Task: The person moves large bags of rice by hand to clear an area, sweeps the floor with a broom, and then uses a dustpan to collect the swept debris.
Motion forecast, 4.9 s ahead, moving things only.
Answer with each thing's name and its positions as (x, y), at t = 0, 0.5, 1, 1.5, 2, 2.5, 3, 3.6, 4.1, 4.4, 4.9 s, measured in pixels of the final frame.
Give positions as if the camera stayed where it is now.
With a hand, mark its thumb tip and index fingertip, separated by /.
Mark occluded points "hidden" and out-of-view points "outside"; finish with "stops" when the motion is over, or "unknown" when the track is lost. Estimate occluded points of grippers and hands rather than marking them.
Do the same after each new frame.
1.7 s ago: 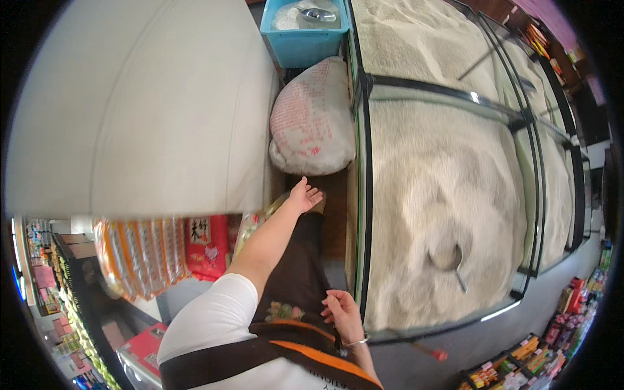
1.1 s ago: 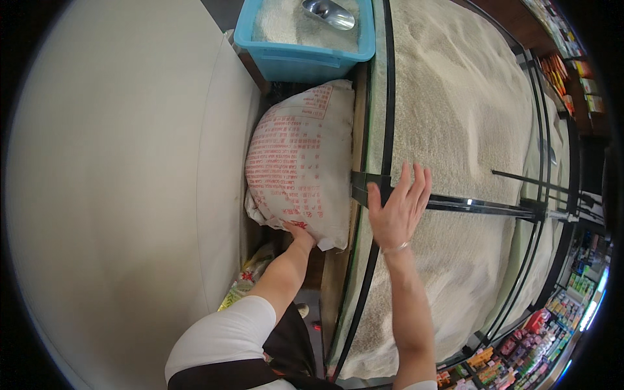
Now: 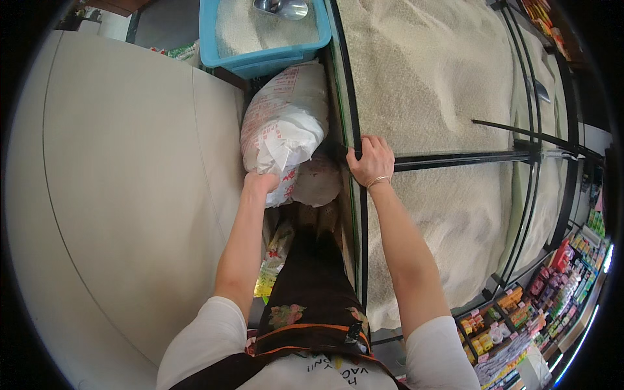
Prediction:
large white rice sack with red print: (285, 125) (289, 132) (289, 142) (288, 137) (285, 136) (286, 141) (285, 179) (288, 219) (294, 218) (281, 218) (270, 168)
left hand: (255, 173)/(266, 172) (261, 178)/(269, 175) (268, 191)/(286, 202) (291, 198)/(267, 190) (288, 195)/(275, 194) (280, 202)/(278, 194) (271, 248)/(270, 241) (281, 290)/(278, 286) (278, 288)/(275, 272) (278, 279)/(271, 262) (277, 199)/(273, 186)
right hand: (354, 149)/(363, 141) (353, 150)/(362, 142) (342, 162)/(356, 144) (315, 158)/(313, 160) (305, 165)/(299, 166) (301, 177)/(298, 179) (303, 228)/(303, 225) (330, 264)/(324, 265) (325, 253)/(319, 252) (319, 242)/(313, 240) (323, 172)/(315, 171)

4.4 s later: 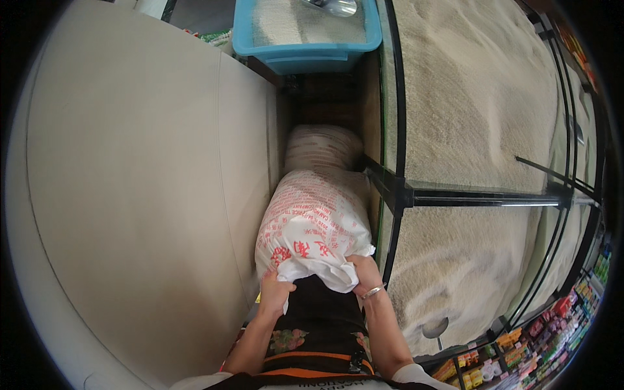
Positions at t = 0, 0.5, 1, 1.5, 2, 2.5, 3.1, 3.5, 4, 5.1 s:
large white rice sack with red print: (315, 224) (321, 177) (324, 187) (326, 214) (326, 220) (327, 218) (327, 219) (328, 218) (329, 220) (328, 241)
left hand: (293, 286)/(290, 266) (312, 202)/(311, 187) (306, 222)/(304, 218) (312, 262)/(305, 256) (312, 273)/(305, 266) (310, 277)/(295, 266) (311, 276)/(292, 264) (298, 272)/(291, 261) (305, 262)/(293, 250) (302, 277)/(288, 272)
right hand: (346, 257)/(340, 253) (366, 183)/(358, 180) (366, 208)/(364, 202) (364, 249)/(361, 243) (361, 258)/(358, 255) (359, 258)/(357, 254) (361, 256)/(360, 253) (360, 254)/(359, 248) (367, 237)/(359, 230) (355, 262)/(349, 255)

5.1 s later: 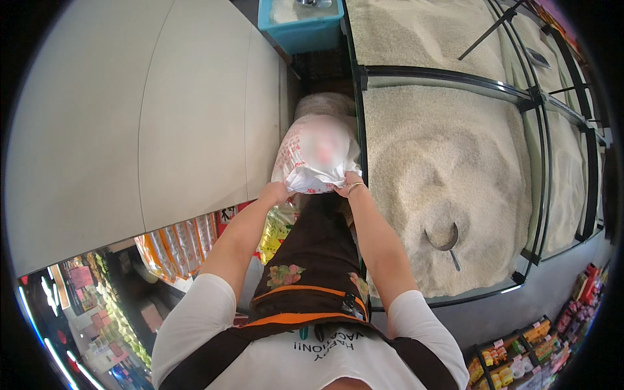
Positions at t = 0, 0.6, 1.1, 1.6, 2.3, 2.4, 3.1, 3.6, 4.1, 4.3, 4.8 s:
large white rice sack with red print: (316, 154) (323, 148) (320, 175) (320, 198) (337, 218) (335, 217) (334, 262) (332, 312) (335, 325) stops
left hand: (294, 194)/(282, 194) (302, 165)/(290, 165) (300, 220)/(294, 209) (280, 210)/(279, 202) (304, 237)/(305, 232) (303, 238)/(304, 232) (302, 277)/(303, 272) (308, 313)/(309, 308) (323, 333)/(323, 331) (324, 335)/(328, 331) (335, 286)/(331, 283)
right hand: (342, 172)/(336, 168) (345, 149)/(338, 146) (344, 203)/(341, 198) (340, 237)/(339, 232) (346, 264)/(346, 258) (343, 264)/(344, 259) (330, 303)/(332, 300) (329, 342)/(332, 338) (318, 346)/(320, 345) (320, 348)/(321, 345) (326, 332)/(326, 329)

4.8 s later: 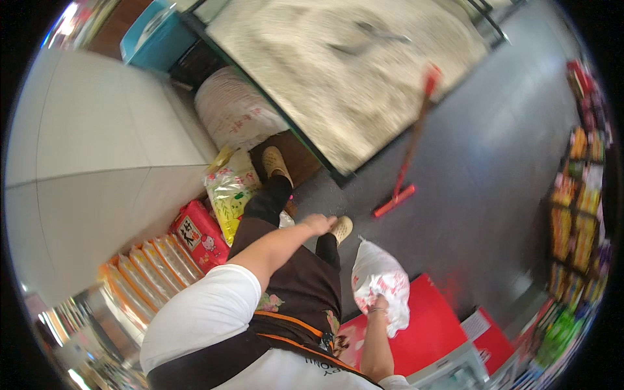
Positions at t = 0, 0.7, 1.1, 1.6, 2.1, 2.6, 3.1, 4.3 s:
large white rice sack with red print: (380, 283) (396, 281) stops
large white rice sack with red print: (237, 110) (216, 104) (225, 110) (220, 98) (212, 97) (213, 105) (215, 102) (202, 96)
left hand: (330, 225)/(327, 226) (258, 145)/(253, 138) (253, 148)/(248, 141) (241, 144)/(243, 142) (233, 140)/(235, 138) (235, 147)/(232, 142) (228, 146)/(230, 149) (210, 159)/(221, 162)
right hand: (376, 292)/(375, 290) (278, 124)/(279, 78) (266, 113)/(265, 77) (273, 113)/(276, 85) (245, 144)/(249, 146) (274, 123)/(273, 125) (256, 123)/(256, 125) (269, 121)/(267, 128)

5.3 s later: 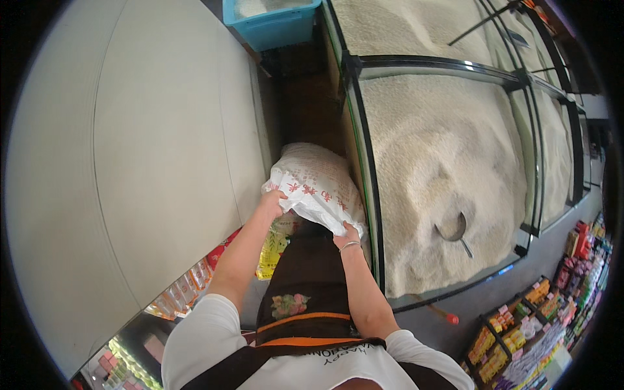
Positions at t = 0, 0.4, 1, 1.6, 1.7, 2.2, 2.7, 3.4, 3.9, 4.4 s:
large white rice sack with red print: (317, 187) (328, 197) (329, 201) (336, 250) (336, 255) (337, 283) (338, 296) (339, 290) (340, 297) (345, 302)
left hand: (289, 194)/(290, 188) (313, 197)/(312, 191) (312, 205)/(308, 202) (336, 281)/(334, 270) (339, 287)/(337, 275) (335, 299)/(331, 292) (336, 318)/(336, 312) (350, 311)/(347, 305) (348, 310)/(343, 304) (347, 312)/(343, 300)
right hand: (346, 221)/(341, 217) (347, 247)/(346, 243) (343, 252)/(341, 247) (334, 309)/(331, 305) (334, 314)/(332, 311) (345, 338)/(345, 333) (347, 350)/(348, 344) (345, 335)/(344, 332) (394, 333)/(386, 325) (445, 308)/(436, 295)

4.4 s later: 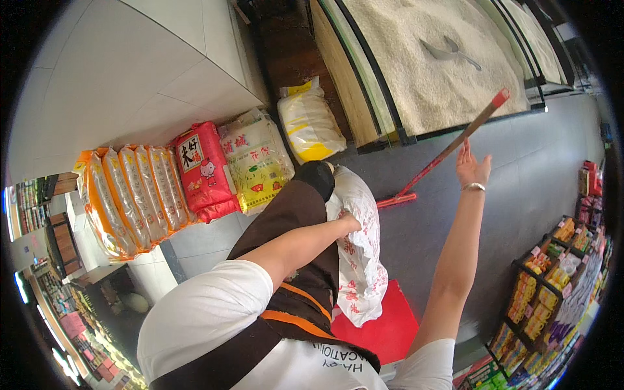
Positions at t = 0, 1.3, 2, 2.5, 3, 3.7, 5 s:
large white rice sack with red print: (357, 239) (358, 224) stops
clear and yellow plastic rice bag: (311, 122) (312, 119) (309, 135) (307, 162) (269, 182) (233, 172) (220, 169)
left hand: (360, 227)/(352, 215) (324, 98)/(316, 93) (330, 136)/(326, 138) (324, 170)/(324, 169) (255, 192)/(255, 188) (212, 150)/(212, 149) (201, 190)/(185, 176)
right hand: (489, 159)/(470, 153) (395, 132)/(406, 103) (398, 126)/(408, 98) (394, 118)/(403, 97) (394, 111)/(400, 105) (395, 113)/(404, 108) (438, 99)/(444, 84)

